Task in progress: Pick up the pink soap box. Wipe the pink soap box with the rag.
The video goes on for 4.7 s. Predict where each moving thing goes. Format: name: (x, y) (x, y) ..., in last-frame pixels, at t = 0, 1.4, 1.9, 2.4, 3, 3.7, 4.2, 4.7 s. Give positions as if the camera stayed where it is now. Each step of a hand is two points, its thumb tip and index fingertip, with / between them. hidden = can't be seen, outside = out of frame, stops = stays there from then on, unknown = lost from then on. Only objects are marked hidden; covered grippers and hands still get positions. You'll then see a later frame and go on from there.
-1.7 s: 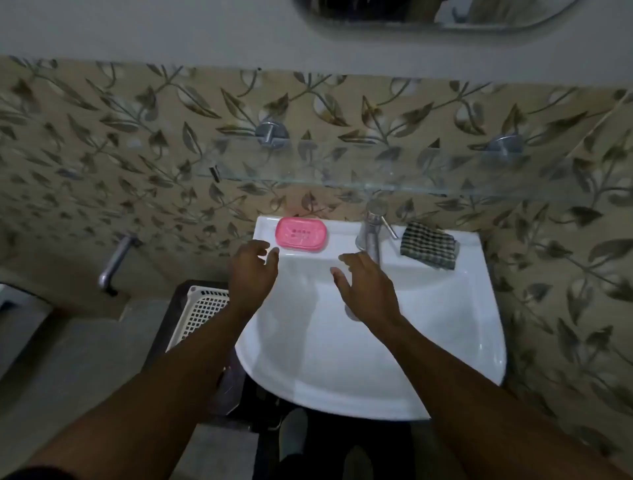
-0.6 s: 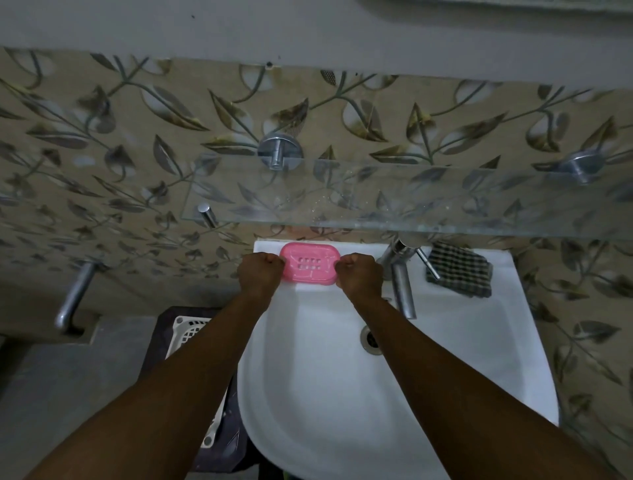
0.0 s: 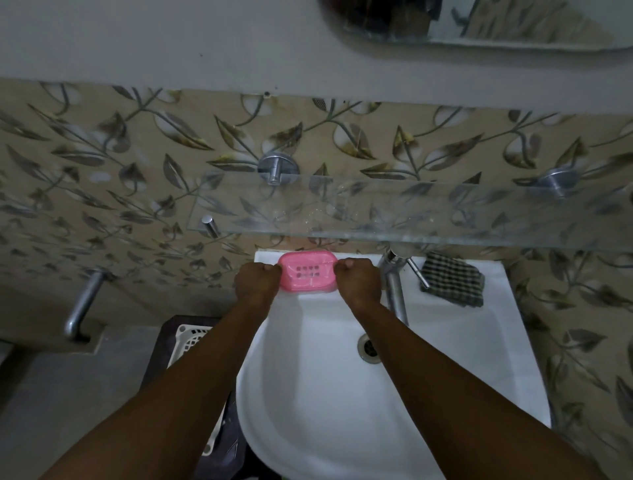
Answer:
pink soap box: (308, 271) (354, 350) (362, 358) (365, 373) (346, 380) (355, 397) (352, 402) (351, 409)
green and white checked rag: (453, 280) (434, 272) (469, 321) (387, 357) (353, 371) (357, 385) (354, 390) (346, 381)
left hand: (277, 265)/(278, 279) (329, 343)/(340, 343) (333, 344)/(345, 347) (342, 354)/(356, 351) (332, 347)/(350, 345) (336, 353)/(354, 360) (336, 357)/(353, 362) (342, 361)/(357, 367)
right hand: (343, 261)/(337, 268) (431, 304)/(445, 278) (496, 313)/(484, 306) (393, 365)/(394, 354) (365, 372)/(348, 354) (361, 384)/(344, 369) (360, 390)/(345, 375) (342, 386)/(352, 378)

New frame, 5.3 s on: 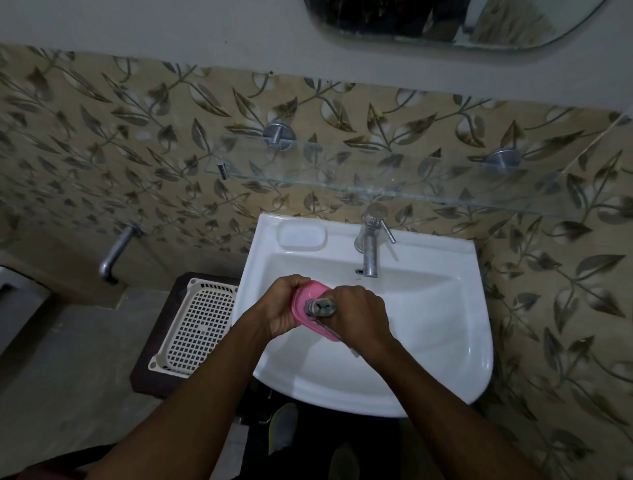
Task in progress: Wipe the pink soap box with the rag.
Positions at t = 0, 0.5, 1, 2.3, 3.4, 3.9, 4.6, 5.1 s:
pink soap box: (314, 311) (311, 305) (296, 307) (308, 302) (322, 297) (321, 294) (304, 298) (318, 305)
green and white checked rag: (320, 307) (319, 293) (303, 298) (322, 300) (344, 285) (330, 306) (319, 304) (341, 306)
left hand: (310, 282)/(320, 288) (312, 280)/(321, 285) (304, 287)/(314, 295) (288, 289)/(298, 290) (302, 285)/(309, 289) (302, 272)/(310, 276) (312, 281)/(319, 281) (304, 292)/(322, 290)
right hand: (314, 304)/(332, 311) (318, 287)/(329, 294) (299, 296)/(310, 305) (316, 298)/(327, 305) (347, 285)/(354, 290) (351, 317)/(349, 313) (323, 278)/(328, 292) (341, 285)/(349, 293)

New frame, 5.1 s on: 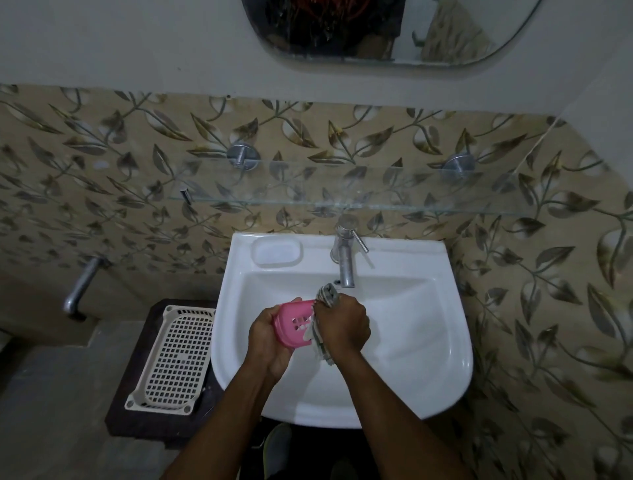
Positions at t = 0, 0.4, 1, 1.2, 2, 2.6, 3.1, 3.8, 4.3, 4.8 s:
pink soap box: (298, 323) (286, 331) (289, 301) (295, 297) (302, 293) (293, 297) (286, 302) (276, 305) (288, 289) (294, 306)
green and white checked rag: (320, 321) (306, 331) (294, 331) (301, 332) (287, 338) (281, 306) (327, 302) (297, 318) (338, 302) (318, 295)
left hand: (283, 310)/(300, 306) (292, 308)/(314, 304) (283, 278)/(304, 286) (282, 271)/(292, 275) (269, 277)/(291, 272) (267, 290)/(292, 287) (261, 277)/(276, 280) (254, 282)/(277, 295) (222, 271)/(263, 291) (297, 294)/(298, 294)
right hand: (319, 299)/(328, 307) (284, 319)/(299, 320) (304, 319)/(292, 319) (315, 334)/(305, 327) (272, 318)/(278, 328) (270, 287)/(284, 295) (315, 275)/(327, 284) (282, 288)/(295, 292) (344, 268)/(327, 276) (303, 290)/(301, 273)

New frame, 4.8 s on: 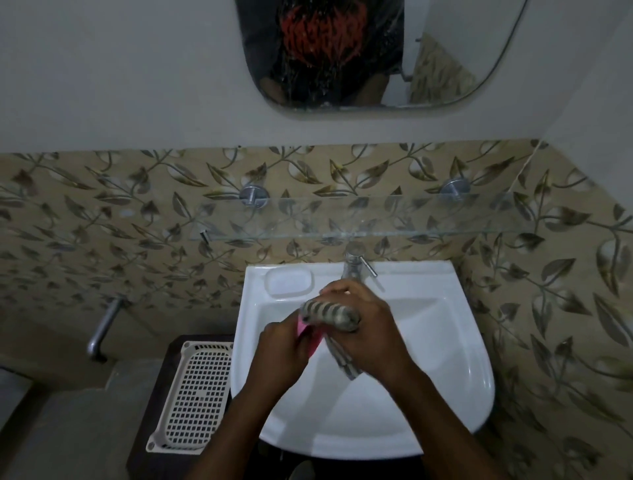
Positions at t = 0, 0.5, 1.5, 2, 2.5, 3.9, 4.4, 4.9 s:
pink soap box: (310, 335) (307, 327) (289, 314) (290, 304) (281, 293) (309, 306) (303, 315) (312, 318)
green and white checked rag: (331, 322) (335, 317) (315, 332) (332, 313) (325, 318) (337, 284) (313, 305) (319, 292)
left hand: (311, 322)/(313, 322) (309, 324)/(318, 325) (301, 312)/(322, 310) (292, 304)/(291, 298) (267, 260)/(288, 274) (307, 287)/(314, 278) (274, 273)/(307, 260) (289, 277)/(324, 273)
right hand: (318, 318)/(314, 302) (319, 295)/(329, 293) (317, 332)/(296, 309) (327, 311)/(322, 283) (316, 300)/(311, 298) (324, 287)/(328, 263) (300, 309)/(304, 285) (305, 292)/(309, 283)

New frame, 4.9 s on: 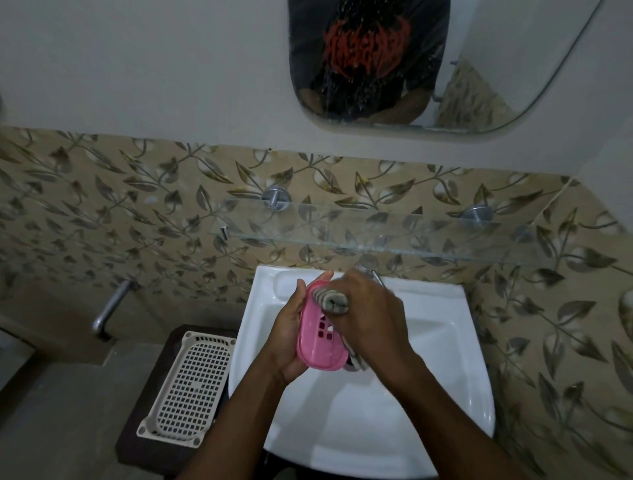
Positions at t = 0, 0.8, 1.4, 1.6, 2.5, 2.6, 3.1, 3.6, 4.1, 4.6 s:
pink soap box: (321, 328) (317, 328) (312, 314) (307, 327) (310, 313) (309, 311) (301, 299) (309, 304) (321, 308) (324, 303)
green and white checked rag: (332, 303) (326, 309) (313, 339) (315, 331) (313, 359) (318, 346) (318, 351) (340, 339) (348, 311) (351, 295)
left hand: (304, 283)/(338, 284) (312, 281)/(343, 288) (309, 281)/(336, 281) (309, 286)/(337, 287) (294, 276)/(326, 281) (291, 276)/(325, 282) (277, 266)/(312, 258) (282, 272)/(328, 281) (292, 275)/(330, 283) (295, 270)/(328, 278)
right hand: (319, 301)/(323, 292) (313, 304)/(313, 293) (301, 336)/(298, 323) (307, 336)/(302, 321) (298, 363)/(295, 349) (303, 349)/(303, 333) (300, 350)/(306, 325) (328, 328)/(335, 331) (336, 305)/(343, 304) (341, 289)/(346, 287)

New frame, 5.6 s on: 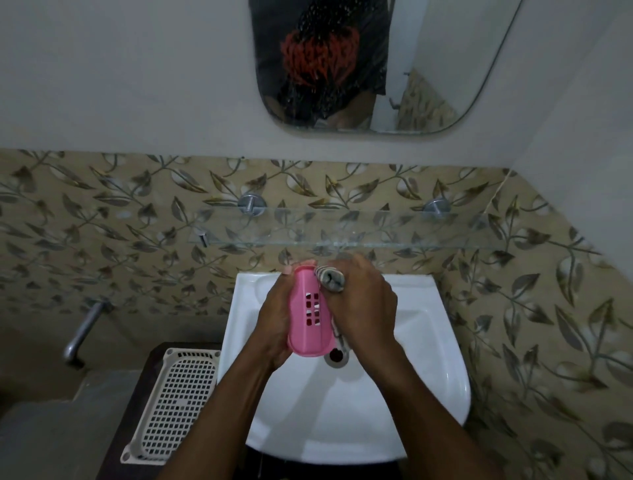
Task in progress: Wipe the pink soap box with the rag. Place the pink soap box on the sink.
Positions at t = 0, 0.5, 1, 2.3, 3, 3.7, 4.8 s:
pink soap box: (311, 310) (310, 311) (312, 311) (304, 298) (306, 312) (328, 333) (393, 289)
green and white checked rag: (331, 280) (334, 287) (344, 283) (341, 334) (325, 384) (367, 385) (402, 309)
left hand: (288, 270)/(316, 274) (288, 271)/(315, 274) (293, 270)/(318, 266) (283, 260)/(302, 257) (327, 315)/(313, 278) (302, 308)/(312, 318) (266, 290)/(266, 300)
right hand: (322, 274)/(326, 271) (324, 281)/(329, 271) (340, 277)/(347, 290) (328, 296)/(338, 312) (313, 336)/(300, 350) (358, 354)/(352, 355) (397, 290)/(410, 302)

